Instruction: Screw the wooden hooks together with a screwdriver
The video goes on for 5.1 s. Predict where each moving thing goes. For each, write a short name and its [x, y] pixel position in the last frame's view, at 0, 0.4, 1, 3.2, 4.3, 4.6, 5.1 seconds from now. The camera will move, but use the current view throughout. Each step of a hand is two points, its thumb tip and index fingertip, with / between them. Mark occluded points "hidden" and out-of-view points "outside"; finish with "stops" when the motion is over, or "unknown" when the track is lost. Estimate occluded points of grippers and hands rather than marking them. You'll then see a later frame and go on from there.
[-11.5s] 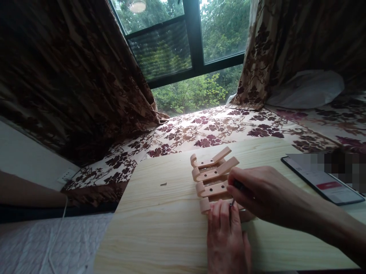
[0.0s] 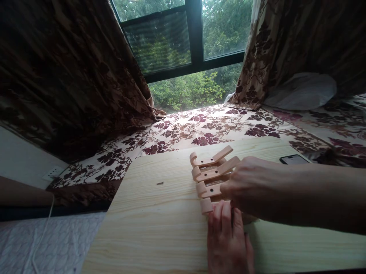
black-handled screwdriver: hidden hidden [238, 194] [233, 190] [223, 156] stops
wooden hook rack: [222, 189] [221, 188] [222, 188] [222, 188] [216, 163] stops
left hand: [243, 229]/[241, 209] [245, 229]/[240, 207] [237, 229]/[239, 204] [236, 228]/[239, 204] [189, 180]/[185, 174] [201, 176]/[197, 173] [203, 179]/[198, 173]

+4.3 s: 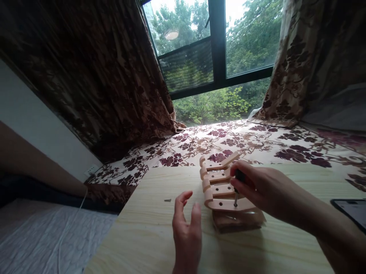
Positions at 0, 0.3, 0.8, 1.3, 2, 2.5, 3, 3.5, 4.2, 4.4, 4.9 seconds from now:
left hand: [196, 205]/[193, 196] [210, 204]/[206, 197] [212, 207]/[207, 198] [244, 248]/[240, 222] [261, 238]/[241, 205] [254, 236]/[242, 205] [250, 233]/[241, 205] [248, 232]/[241, 205] [248, 231]/[241, 205] stops
right hand: [233, 181]/[235, 182] [234, 182]/[236, 183] [235, 182]/[237, 180] [232, 184]/[239, 187] [233, 177]/[243, 183] [229, 178]/[236, 183] [227, 180]/[233, 184] [229, 182]/[233, 186] [230, 176]/[237, 181] [231, 176]/[235, 181] [227, 175]/[233, 180]

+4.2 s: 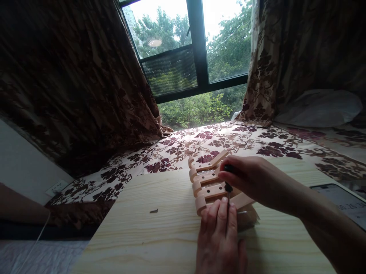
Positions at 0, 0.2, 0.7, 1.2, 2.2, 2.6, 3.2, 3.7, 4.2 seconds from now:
black-handled screwdriver: [228, 183] [228, 184] [226, 182] [223, 183] [226, 179] [232, 174] [227, 180] stops
left hand: [244, 234]/[234, 205] [245, 234]/[235, 206] [243, 232]/[235, 207] [242, 233]/[235, 209] [240, 235]/[235, 209] [241, 232]/[235, 208] [239, 234]/[234, 208] [238, 232]/[235, 209] [233, 221]/[237, 210]
right hand: [221, 174]/[227, 180] [221, 174]/[225, 179] [217, 174]/[223, 178] [212, 171]/[220, 178] [217, 164]/[220, 169] [222, 159]/[228, 165] [218, 163]/[221, 167] [212, 166]/[213, 173] [214, 157]/[222, 171]

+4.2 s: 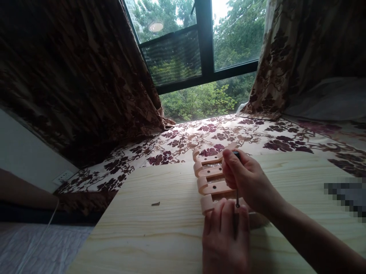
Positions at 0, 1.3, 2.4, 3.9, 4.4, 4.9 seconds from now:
right hand: [222, 150]/[230, 166] [229, 182]/[237, 188] [232, 181]/[239, 183] [232, 177]/[240, 180] [231, 176]/[240, 179] [234, 178]/[241, 183]

